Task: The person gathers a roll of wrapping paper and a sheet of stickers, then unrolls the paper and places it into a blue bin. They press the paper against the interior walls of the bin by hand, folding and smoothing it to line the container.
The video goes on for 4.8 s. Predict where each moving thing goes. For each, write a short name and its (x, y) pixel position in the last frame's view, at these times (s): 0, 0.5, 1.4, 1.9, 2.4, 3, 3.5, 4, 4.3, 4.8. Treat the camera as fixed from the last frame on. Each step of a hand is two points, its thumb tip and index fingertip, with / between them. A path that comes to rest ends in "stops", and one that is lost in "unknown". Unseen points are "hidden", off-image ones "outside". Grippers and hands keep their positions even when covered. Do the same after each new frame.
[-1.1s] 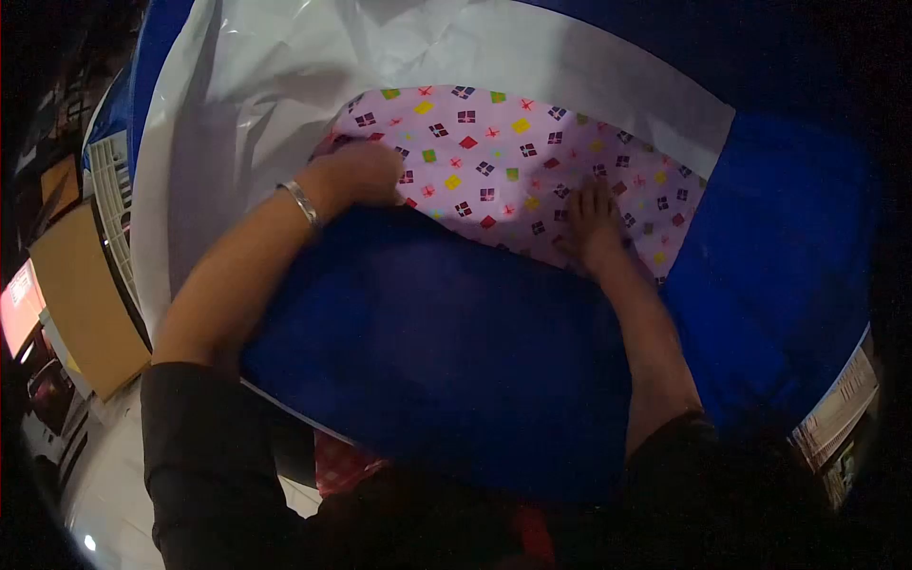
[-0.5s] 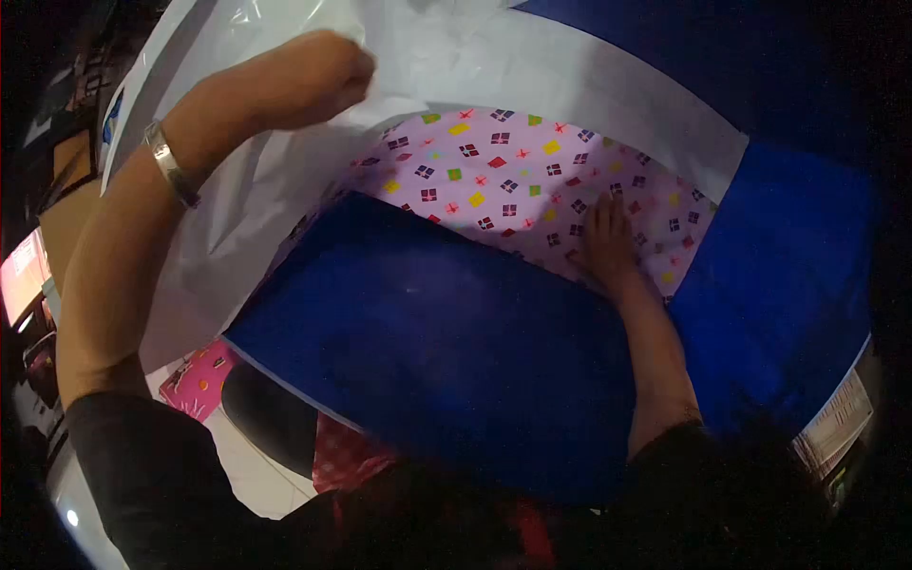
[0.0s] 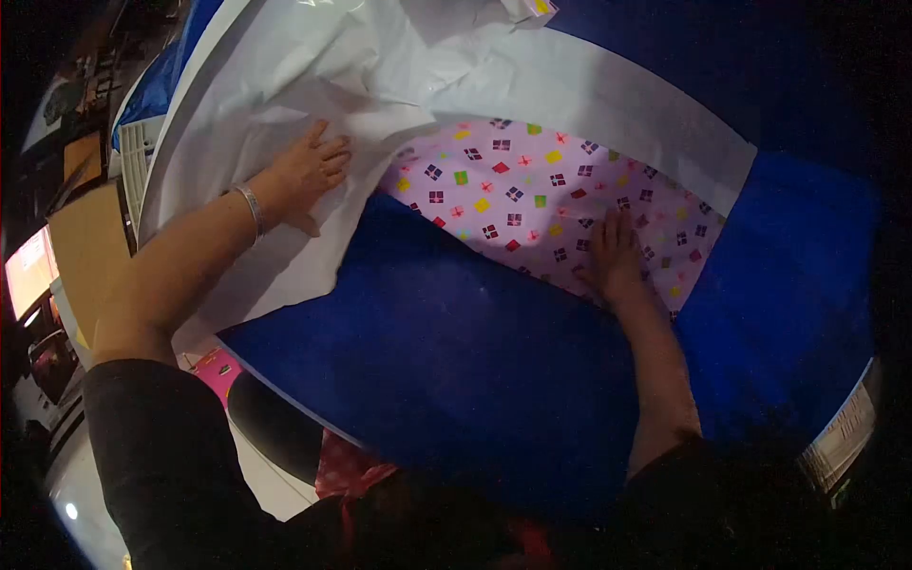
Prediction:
pink patterned wrapping paper with white backing: (406, 135) (426, 125) (419, 147) (425, 161) (443, 165) (462, 195) (466, 200) (458, 199) (452, 187) (453, 187)
left hand: (320, 217)/(346, 175) (329, 183)/(328, 183) (381, 180)/(360, 173) (391, 181)/(398, 175) (417, 186)/(414, 167) (493, 188)/(507, 151) (519, 188)/(536, 158) (455, 157)/(462, 125) (417, 212)/(416, 206) (418, 226)/(416, 220)

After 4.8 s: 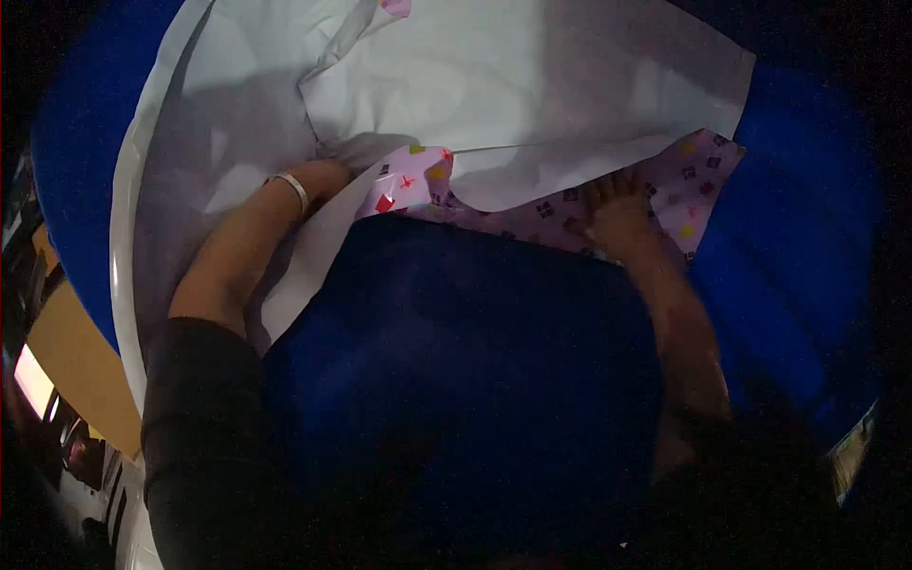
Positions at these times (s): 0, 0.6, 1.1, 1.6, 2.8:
pink patterned wrapping paper with white backing: (392, 128) (399, 130) (398, 107) (365, 104) (353, 116)
left hand: (359, 184)/(356, 177) (547, 247)/(553, 240) (369, 161)/(359, 155) (335, 180)/(341, 164) (311, 198)/(306, 197)

